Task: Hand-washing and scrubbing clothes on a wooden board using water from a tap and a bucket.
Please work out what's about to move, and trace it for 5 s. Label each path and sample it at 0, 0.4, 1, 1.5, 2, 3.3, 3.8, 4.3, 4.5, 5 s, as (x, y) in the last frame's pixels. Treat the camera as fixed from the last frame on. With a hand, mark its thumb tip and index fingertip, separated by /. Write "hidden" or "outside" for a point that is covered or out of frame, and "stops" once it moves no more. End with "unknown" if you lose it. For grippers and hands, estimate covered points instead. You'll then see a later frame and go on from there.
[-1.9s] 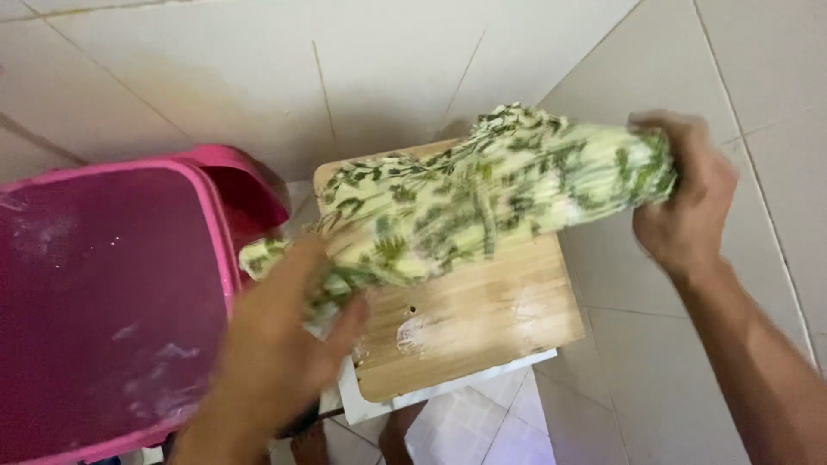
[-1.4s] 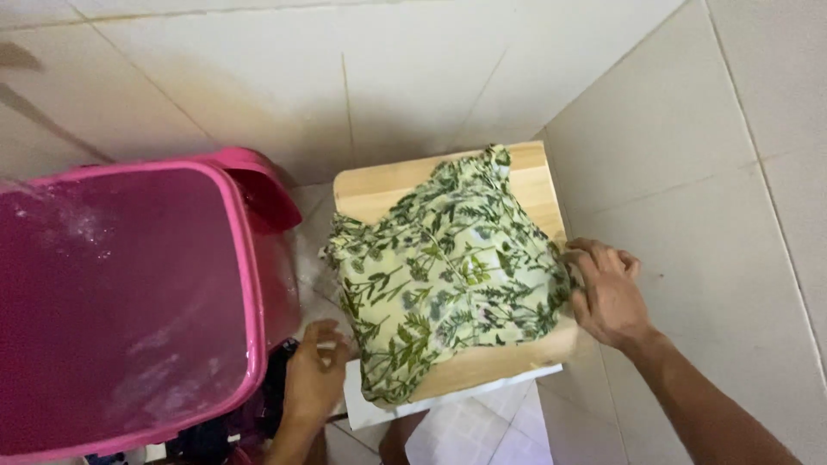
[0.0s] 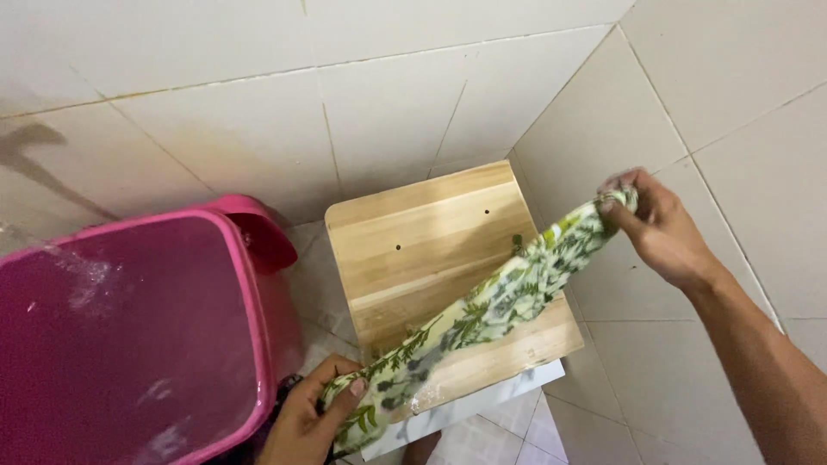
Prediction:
green leaf-print garment: (476, 313) (438, 288) (430, 289) (420, 307) (425, 282) (425, 284) (416, 316) (424, 278) (419, 297) (413, 299)
left hand: (361, 381)/(364, 382) (367, 356)/(326, 332) (441, 392)/(436, 334) (431, 404)/(427, 351) (426, 398)/(424, 349) (433, 397)/(429, 343) (433, 396)/(429, 342) (435, 391)/(429, 337) (435, 390)/(430, 335) (430, 395)/(426, 350)
right hand: (599, 211)/(598, 208) (487, 172)/(521, 150) (443, 234)/(455, 192) (417, 275)/(423, 263) (390, 324)/(400, 306) (431, 193)/(441, 185) (414, 279)/(407, 275) (409, 310)/(376, 298) (447, 232)/(404, 224) (404, 369)/(374, 338)

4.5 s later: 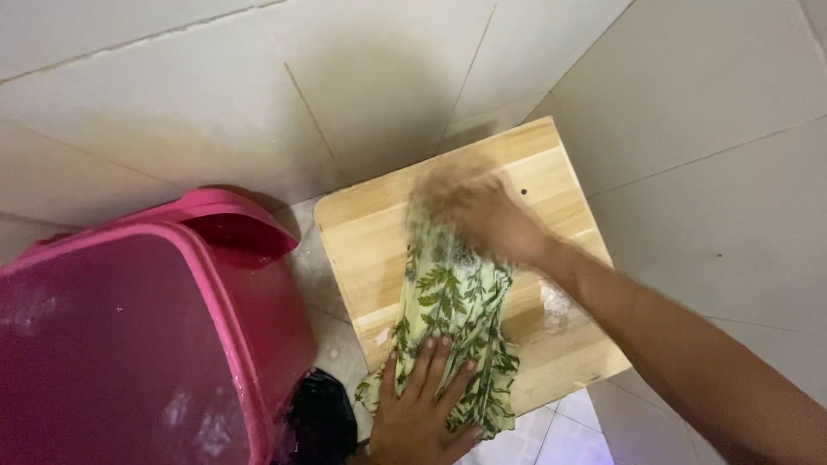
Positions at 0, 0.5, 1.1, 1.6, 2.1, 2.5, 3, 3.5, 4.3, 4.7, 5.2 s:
green leaf-print garment: (450, 310) (442, 310) (444, 300) (451, 277) (438, 291) (440, 309) (445, 283) (441, 341) (476, 386) (470, 305) (472, 279)
left hand: (479, 425)/(467, 358) (473, 429)/(463, 368) (464, 411)/(473, 366) (461, 412)/(474, 368) (456, 406)/(460, 359) (457, 413)/(469, 371) (457, 418)/(469, 374) (398, 351)/(395, 350) outside (394, 457)/(374, 431) (458, 405)/(456, 377)
right hand: (478, 222)/(422, 217) (439, 403)/(398, 367) (476, 241)/(409, 243) (509, 168)/(462, 144) (433, 316)/(401, 295) (452, 254)/(401, 257) (504, 172)/(466, 144) (420, 424)/(415, 350) (620, 267)/(573, 245) (571, 252)/(601, 243) (496, 205)/(531, 173)

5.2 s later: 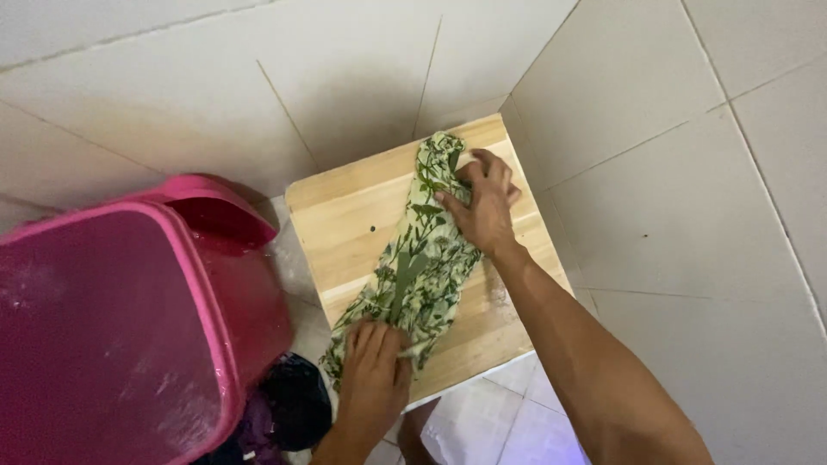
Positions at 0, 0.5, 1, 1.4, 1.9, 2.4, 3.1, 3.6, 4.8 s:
green leaf-print garment: (416, 258) (418, 264) (406, 290) (422, 270) (405, 297) (415, 272) (411, 276) (399, 312) (392, 274)
left hand: (404, 364)/(402, 339) (410, 376)/(389, 338) (428, 366)/(383, 315) (424, 371)/(369, 316) (422, 367)/(371, 317) (424, 374)/(373, 319) (426, 381)/(371, 331) (421, 381)/(381, 332) (410, 392)/(352, 327)
right hand: (438, 197)/(466, 169) (440, 191)/(446, 154) (413, 350)/(348, 327) (459, 193)/(435, 158) (423, 263)/(380, 248) (451, 216)/(410, 189) (433, 202)/(412, 186) (411, 363)/(359, 362) (448, 219)/(408, 175)

